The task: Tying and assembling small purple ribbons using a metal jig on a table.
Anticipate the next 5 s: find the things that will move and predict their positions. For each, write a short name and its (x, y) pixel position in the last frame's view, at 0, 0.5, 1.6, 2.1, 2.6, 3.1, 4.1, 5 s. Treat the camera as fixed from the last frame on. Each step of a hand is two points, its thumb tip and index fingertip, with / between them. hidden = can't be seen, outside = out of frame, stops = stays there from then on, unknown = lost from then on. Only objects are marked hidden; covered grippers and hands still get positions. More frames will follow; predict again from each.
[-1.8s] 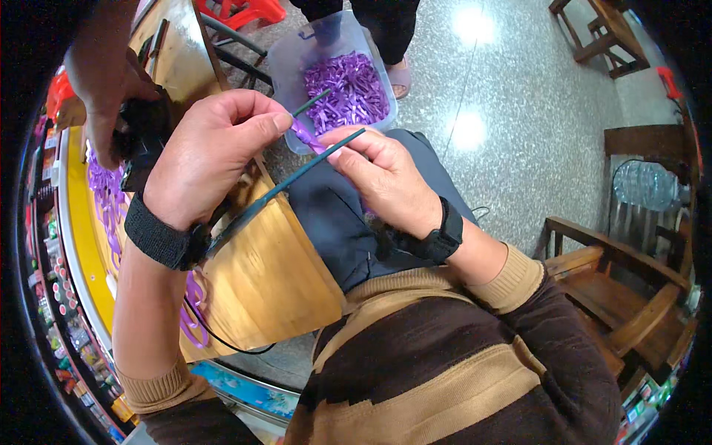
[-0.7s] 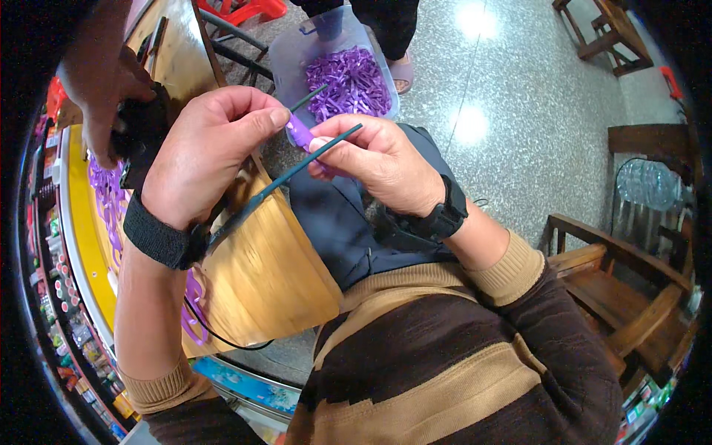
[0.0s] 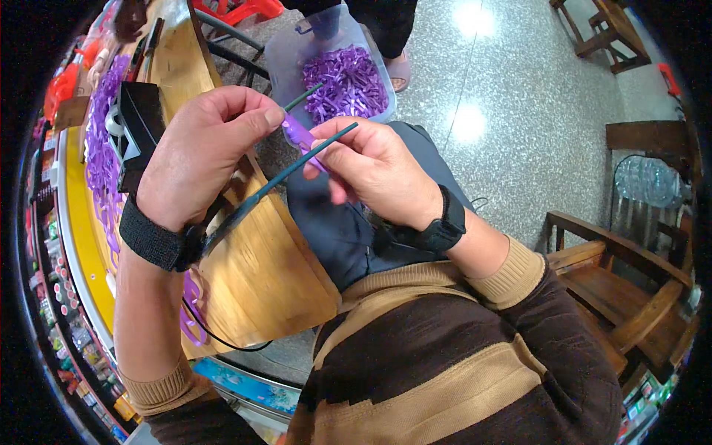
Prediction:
purple satin ribbon: (304, 140) (300, 135) (304, 144) (375, 110) (355, 76) (339, 71) (309, 120) (294, 122)
left hand: (278, 111)/(276, 126) (279, 111)/(276, 127) (283, 105)/(279, 119) (304, 93)/(301, 105) (291, 96)/(292, 107) (293, 110)/(302, 115) (292, 98)/(285, 128) (287, 106)/(291, 125)
right hand: (321, 150)/(305, 149) (317, 160)/(307, 155) (320, 160)/(311, 193) (312, 90)/(314, 127) (286, 58)/(281, 85) (273, 62)/(274, 89) (307, 40)/(287, 40) (295, 62)/(275, 61)

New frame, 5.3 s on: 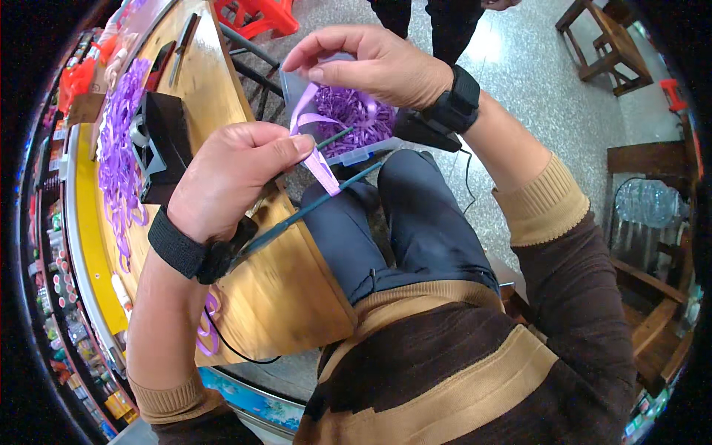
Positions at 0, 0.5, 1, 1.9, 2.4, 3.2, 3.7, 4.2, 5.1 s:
purple satin ribbon: (311, 156) (317, 162) (334, 165) (368, 236) (345, 198) (334, 183) (334, 185) (333, 185) (337, 205)
left hand: (307, 142)/(310, 160) (309, 142)/(314, 158) (337, 211)/(331, 205) (378, 278)/(386, 260) (383, 287)/(388, 253) (186, 347)/(183, 285) (254, 264)/(236, 223) (276, 245)/(265, 213) (282, 230)/(273, 205)
right hand: (311, 77)/(288, 71) (377, 85)/(360, 80) (394, 107)/(356, 91) (459, 193)/(450, 202) (352, 206)/(333, 203) (343, 200)/(334, 204) (340, 208)/(333, 209) (338, 210)/(335, 213) (342, 229)/(333, 236)

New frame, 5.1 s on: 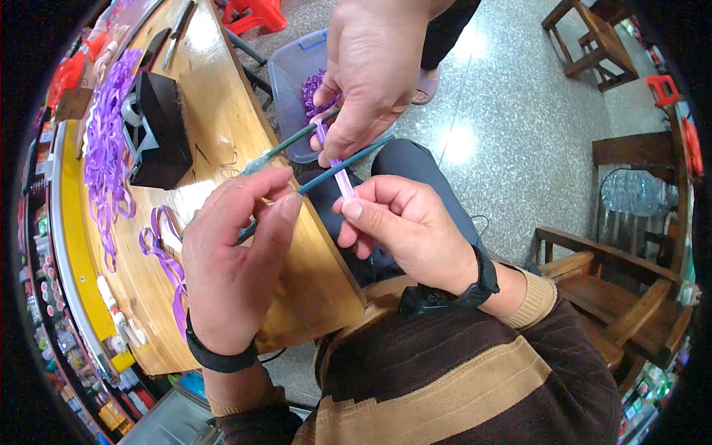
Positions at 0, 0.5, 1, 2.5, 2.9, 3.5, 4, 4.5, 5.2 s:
purple satin ribbon: (343, 180) (339, 171) (332, 166) (315, 122) (320, 131) (317, 132) (326, 148) (328, 152) (334, 148)
left hand: (286, 204)/(277, 178) (296, 206)/(288, 186) (308, 205)/(303, 184) (306, 88)/(299, 101) (305, 93)/(294, 111) (308, 76)/(293, 99) (283, 60)/(279, 69) (319, 123)/(309, 127) (322, 125)/(308, 131)
right hand: (349, 204)/(338, 214) (346, 198)/(338, 214) (344, 190)/(340, 213) (378, 65)/(374, 39) (332, 133)/(307, 98) (328, 134)/(301, 124) (333, 128)/(320, 122) (327, 134)/(320, 127) (344, 168)/(345, 170)

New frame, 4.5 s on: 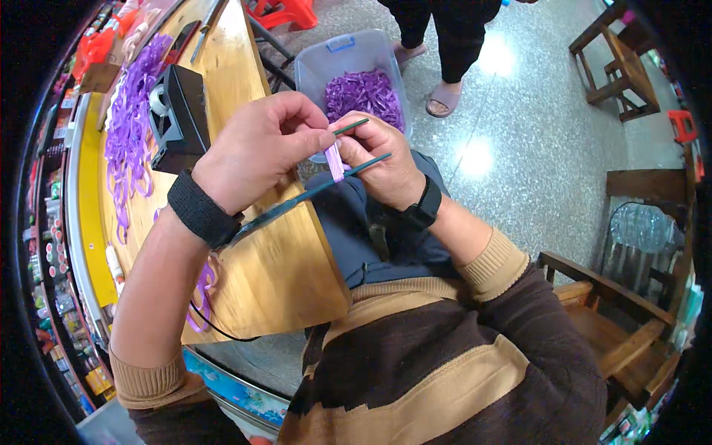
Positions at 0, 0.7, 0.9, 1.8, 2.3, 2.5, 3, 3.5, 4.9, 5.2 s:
purple satin ribbon: (335, 161) (341, 158) (341, 157) (355, 201) (350, 197) (352, 194) (354, 194) (349, 189) (349, 193) (343, 175)
left hand: (328, 135)/(319, 136) (331, 136)/(319, 140) (333, 133)/(321, 133) (304, 181)/(308, 187) (351, 202)/(346, 225) (351, 200)/(352, 220) (350, 203)/(356, 215) (344, 207)/(358, 221) (350, 210)/(362, 222) (351, 210)/(359, 224)
right hand: (336, 143)/(330, 137) (348, 177)/(349, 178) (344, 179)/(344, 182) (363, 216)/(353, 234) (358, 219)/(352, 239) (364, 215)/(357, 239) (369, 212)/(366, 218) (368, 214)/(364, 233) (378, 217)/(368, 230) (342, 197)/(337, 207)

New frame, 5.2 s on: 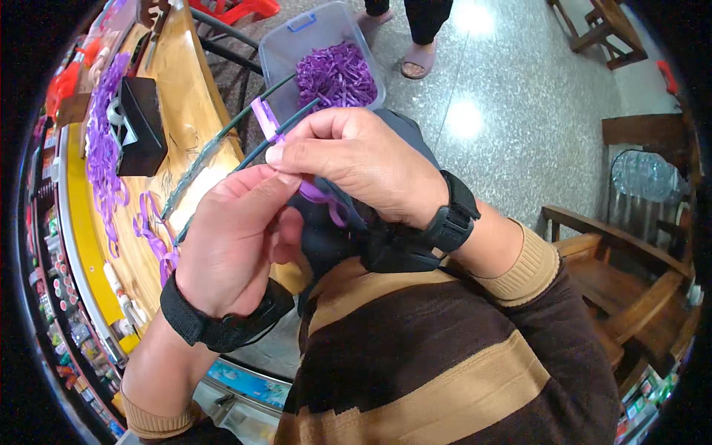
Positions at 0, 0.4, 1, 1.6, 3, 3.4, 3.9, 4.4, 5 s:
purple satin ribbon: (274, 133) (300, 177) (295, 171) (307, 206) (274, 173) (274, 123) (251, 105) (256, 104) (260, 114)
left hand: (287, 168)/(299, 182) (328, 255)/(341, 265) (260, 171)/(264, 144) (276, 172)/(272, 167) (256, 156)/(261, 143) (229, 113)/(241, 104) (241, 69)/(247, 86) (248, 66)/(239, 89) (241, 68)/(234, 86)
right hand: (276, 156)/(278, 170) (279, 154)/(286, 172) (300, 205)/(315, 218) (330, 249)/(335, 253) (407, 184)/(387, 138) (312, 60)/(296, 56) (275, 117)/(257, 81) (278, 106)/(261, 77) (270, 109)/(238, 98)

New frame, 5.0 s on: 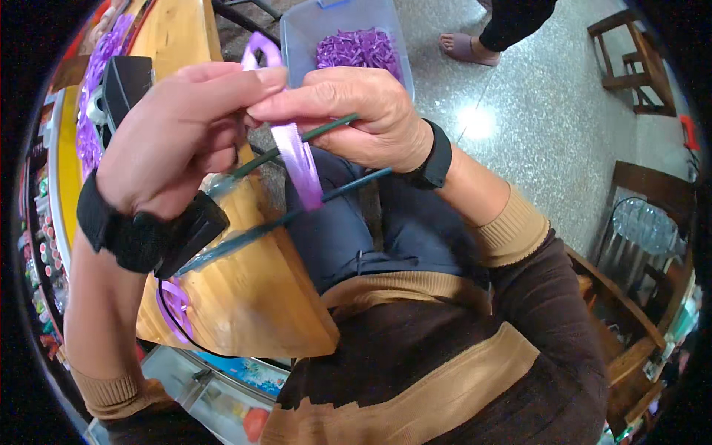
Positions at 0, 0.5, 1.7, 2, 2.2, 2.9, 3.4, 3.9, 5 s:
purple satin ribbon: (291, 145) (232, 160) (265, 125) (285, 152) (287, 157) (261, 136) (164, 203) (161, 180) (254, 147)
left hand: (271, 74)/(259, 101) (181, 96)/(200, 103) (214, 56)/(230, 76) (236, 100)/(248, 136) (242, 89)/(240, 134) (240, 76)/(245, 82) (102, 166)/(114, 143) (99, 120)/(114, 107) (243, 60)/(237, 80)
right hand: (303, 133)/(264, 118) (362, 92)/(348, 77) (284, 146)/(294, 149) (280, 134)/(296, 154) (274, 131)/(288, 156) (276, 111)/(276, 128) (324, 114)/(317, 107) (288, 99)/(273, 77) (278, 153)/(241, 140)

